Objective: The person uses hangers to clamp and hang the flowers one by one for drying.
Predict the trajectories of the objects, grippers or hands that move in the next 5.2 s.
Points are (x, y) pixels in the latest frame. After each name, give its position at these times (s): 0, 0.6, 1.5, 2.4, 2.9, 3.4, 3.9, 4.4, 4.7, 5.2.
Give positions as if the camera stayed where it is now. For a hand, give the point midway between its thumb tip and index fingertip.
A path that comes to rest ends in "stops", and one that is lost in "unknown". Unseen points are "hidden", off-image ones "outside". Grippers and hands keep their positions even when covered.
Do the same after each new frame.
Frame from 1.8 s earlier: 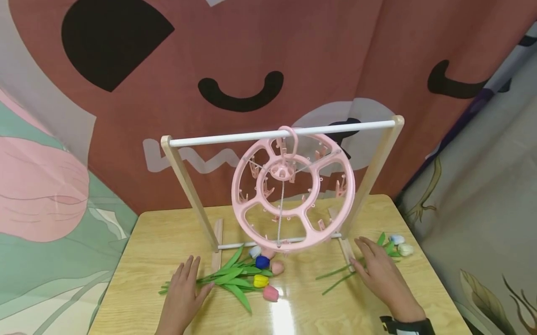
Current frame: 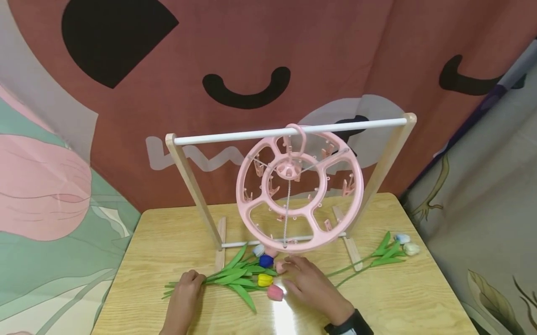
dark blue tulip: (243, 265) (243, 265) (240, 267) (240, 260) (235, 258) (235, 256) (234, 256) (235, 255) (237, 252) (244, 253)
left hand: (204, 284) (204, 283) (213, 278) (223, 270) (239, 258) (240, 253) (239, 256) (241, 254) (243, 253) (251, 252)
right hand: (285, 276) (270, 268) (269, 265) (265, 268) (257, 265) (261, 261) (269, 247) (266, 243) stops

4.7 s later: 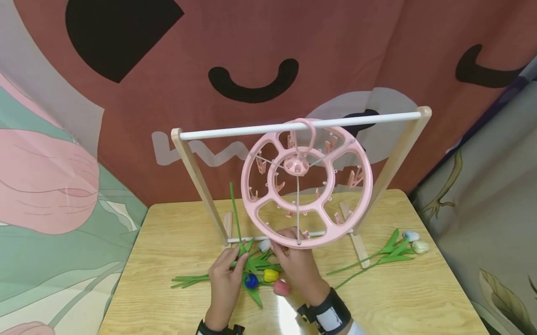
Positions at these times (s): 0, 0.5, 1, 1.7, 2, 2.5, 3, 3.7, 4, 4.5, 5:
dark blue tulip: (243, 248) (250, 248) (253, 247) (256, 248) (259, 250) (258, 251) (257, 250) (253, 246) (256, 242) (279, 244) (279, 244)
left hand: (249, 250) (257, 248) (261, 249) (265, 250) (267, 251) (268, 249) (265, 248) (262, 244) (263, 241) (249, 251) (223, 272)
right hand: (273, 240) (275, 238) (276, 233) (276, 239) (274, 238) (270, 237) (271, 234) (292, 254) (321, 253) (339, 258) (347, 261)

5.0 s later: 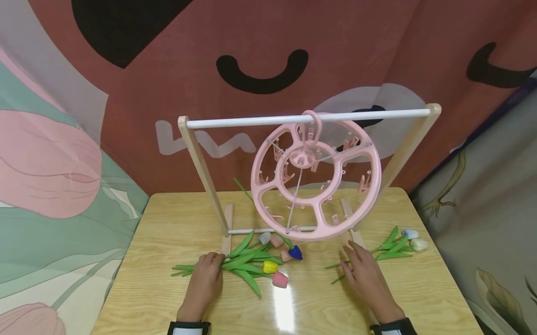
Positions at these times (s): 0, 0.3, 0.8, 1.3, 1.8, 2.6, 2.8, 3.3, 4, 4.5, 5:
yellow tulip: (245, 267) (245, 267) (251, 266) (273, 266) (281, 266) (283, 260) (282, 258) (279, 256) (269, 254) stops
left hand: (223, 263) (220, 266) (224, 267) (251, 269) (268, 268) (280, 268) (285, 264) (283, 257) (276, 255) (275, 251) (277, 249)
right hand: (346, 256) (348, 260) (342, 261) (319, 265) (305, 274) (307, 269) (304, 269) (297, 270) (297, 238) (295, 232) (290, 240)

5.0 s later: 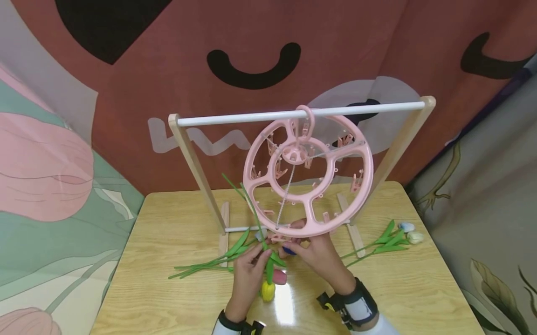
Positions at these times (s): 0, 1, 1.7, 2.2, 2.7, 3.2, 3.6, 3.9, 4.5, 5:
yellow tulip: (267, 249) (273, 252) (269, 251) (255, 246) (250, 241) (252, 236) (269, 231) stops
pale blue tulip: (240, 246) (240, 246) (240, 246) (240, 246) (240, 246) (240, 246) (240, 246) (240, 246) (238, 247) (228, 250)
left hand: (274, 247) (280, 252) (277, 248) (263, 243) (256, 238) (252, 232) (246, 239) (228, 257) (221, 264) (208, 260)
right hand: (287, 237) (282, 232) (279, 236) (289, 251) (320, 255) (341, 249) (347, 250) (348, 251) (344, 256) (338, 258)

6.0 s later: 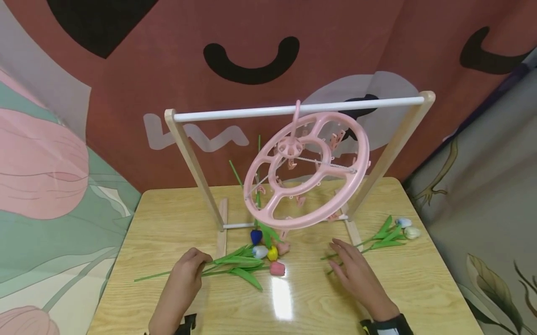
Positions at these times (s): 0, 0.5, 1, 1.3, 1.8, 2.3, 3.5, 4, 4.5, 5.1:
pale blue tulip: (232, 260) (249, 264) (274, 256) (280, 256) (282, 253) (278, 249) (260, 244) (258, 243) (261, 240) (266, 241)
left hand: (209, 264) (231, 265) (260, 259) (267, 258) (278, 262) (281, 255) (265, 244) (264, 242) (267, 240) (273, 240)
right hand: (333, 254) (320, 253) (302, 259) (309, 259) (311, 257) (302, 257) (290, 226) (287, 224) (284, 228) (281, 224)

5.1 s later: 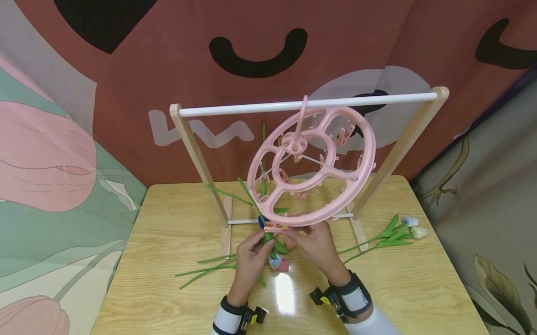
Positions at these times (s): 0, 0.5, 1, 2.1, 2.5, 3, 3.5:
pale blue tulip: (269, 238) (271, 239) (263, 238) (247, 225) (256, 229) (273, 230) (273, 230)
left hand: (277, 237) (277, 239) (268, 238) (252, 226) (253, 226) (251, 240) (233, 257)
right hand: (285, 222) (284, 225) (291, 236) (316, 241) (330, 241) (338, 241) (342, 243)

